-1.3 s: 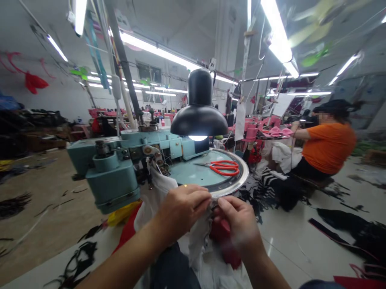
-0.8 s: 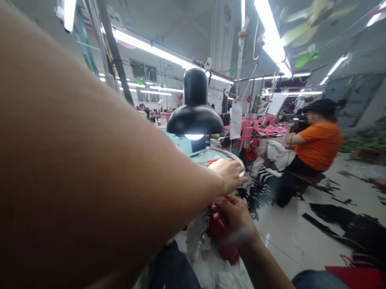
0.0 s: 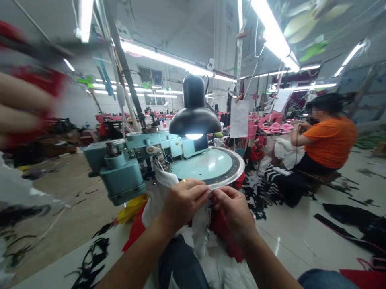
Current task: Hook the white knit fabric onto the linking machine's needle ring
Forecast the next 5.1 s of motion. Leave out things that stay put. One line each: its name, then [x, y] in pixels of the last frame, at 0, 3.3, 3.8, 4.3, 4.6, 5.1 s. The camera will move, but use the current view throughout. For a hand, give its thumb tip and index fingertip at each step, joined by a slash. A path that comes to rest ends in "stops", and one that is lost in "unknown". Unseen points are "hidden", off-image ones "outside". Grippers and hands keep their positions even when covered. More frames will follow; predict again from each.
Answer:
white knit fabric piece: [201, 225] [197, 220] [197, 220] [197, 220] [196, 218] [195, 225]

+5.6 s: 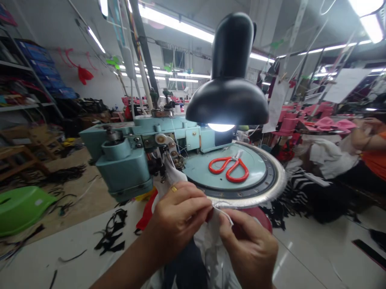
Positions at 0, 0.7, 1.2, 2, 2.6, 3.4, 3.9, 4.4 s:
white knit fabric piece: [212, 234] [212, 235] [215, 237] [216, 239] [216, 241] [225, 241] stops
left hand: [207, 207]/[215, 206] [211, 213]/[219, 207] [217, 213]/[223, 206] [217, 211]/[221, 207] [225, 214]/[226, 209] [203, 235]/[191, 216] [255, 266]/[247, 256] unknown
right hand: [222, 216]/[220, 216] [225, 212]/[222, 213] [232, 211]/[227, 214] [231, 214]/[228, 217] [231, 212]/[227, 215] [240, 245]/[234, 243] outside/[271, 260] outside

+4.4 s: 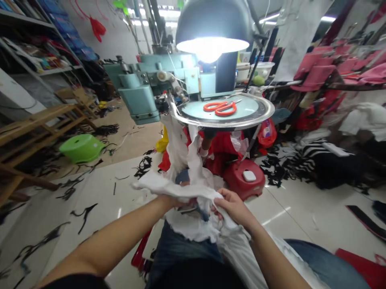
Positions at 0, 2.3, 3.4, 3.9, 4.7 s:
red-handled scissors: [221, 108] [317, 150] [216, 102] stops
white knit fabric piece: [181, 191] hidden [213, 163] [204, 156] [198, 141]
right hand: [214, 201]/[215, 202] [271, 164]/[286, 150] [220, 162]/[216, 161] [207, 153]/[210, 146] [203, 128]/[202, 128]

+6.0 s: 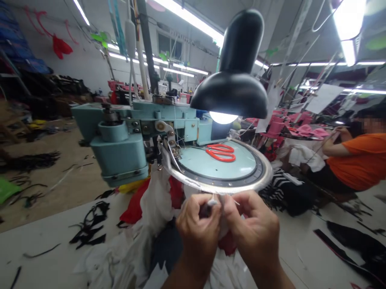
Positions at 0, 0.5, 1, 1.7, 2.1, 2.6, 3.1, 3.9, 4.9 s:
white knit fabric piece: [220, 217] [215, 221] [211, 219] [213, 218] [212, 217] [208, 222] [206, 214] [206, 213] [210, 215]
left hand: [212, 198]/[211, 203] [215, 198]/[220, 196] unknown
right hand: [227, 199]/[229, 209] [232, 203]/[228, 203] [235, 202]/[231, 202] [235, 200]/[230, 202] [240, 201]/[234, 202] [209, 220]/[212, 199] [213, 206]/[212, 198] [220, 204]/[218, 203] [225, 202]/[223, 201]

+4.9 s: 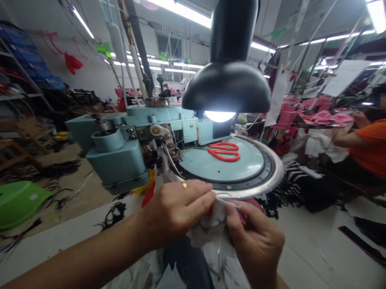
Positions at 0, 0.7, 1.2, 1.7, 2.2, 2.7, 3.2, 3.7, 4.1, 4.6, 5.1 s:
white knit fabric piece: [211, 222] [207, 224] [211, 224] [213, 227] [214, 224] [214, 225] [218, 230] [214, 226] [208, 226] [199, 225] [199, 225]
left hand: [212, 202]/[216, 199] [211, 200]/[214, 197] [212, 205]/[217, 200] [221, 204]/[225, 199] [218, 202]/[222, 197] [225, 203]/[225, 199] [228, 199]/[228, 198] [222, 203]/[224, 199] [217, 203]/[222, 197] [174, 241]/[169, 231] outside/[191, 278]
right hand: [228, 206]/[225, 206] [224, 208]/[222, 207] [230, 210]/[228, 207] [235, 207]/[230, 207] [238, 208]/[232, 207] [238, 205]/[232, 206] [236, 208]/[229, 208] [230, 208]/[225, 210] [225, 206]/[223, 220] [265, 284]/[260, 278] outside/[218, 286]

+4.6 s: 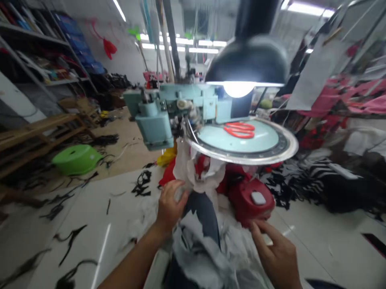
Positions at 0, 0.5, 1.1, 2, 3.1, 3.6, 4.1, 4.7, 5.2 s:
white knit fabric piece: [193, 237] [208, 239] [249, 254] [257, 264] [234, 211] [210, 177] [202, 175] [210, 173] [202, 171]
left hand: [188, 194]/[185, 187] [200, 234]/[197, 227] [237, 227]/[228, 224] [252, 234]/[251, 216] [238, 191]/[235, 192] [222, 170]/[222, 170] [215, 163]/[219, 170] [216, 163]/[217, 170] [211, 157]/[215, 160]
right hand: [253, 231]/[251, 229] [218, 243]/[217, 236] [249, 247]/[235, 233] [320, 268]/[298, 228] [241, 195]/[237, 192] [223, 171]/[221, 170] [220, 162]/[219, 163] [224, 169]/[225, 171] [220, 170]/[218, 170]

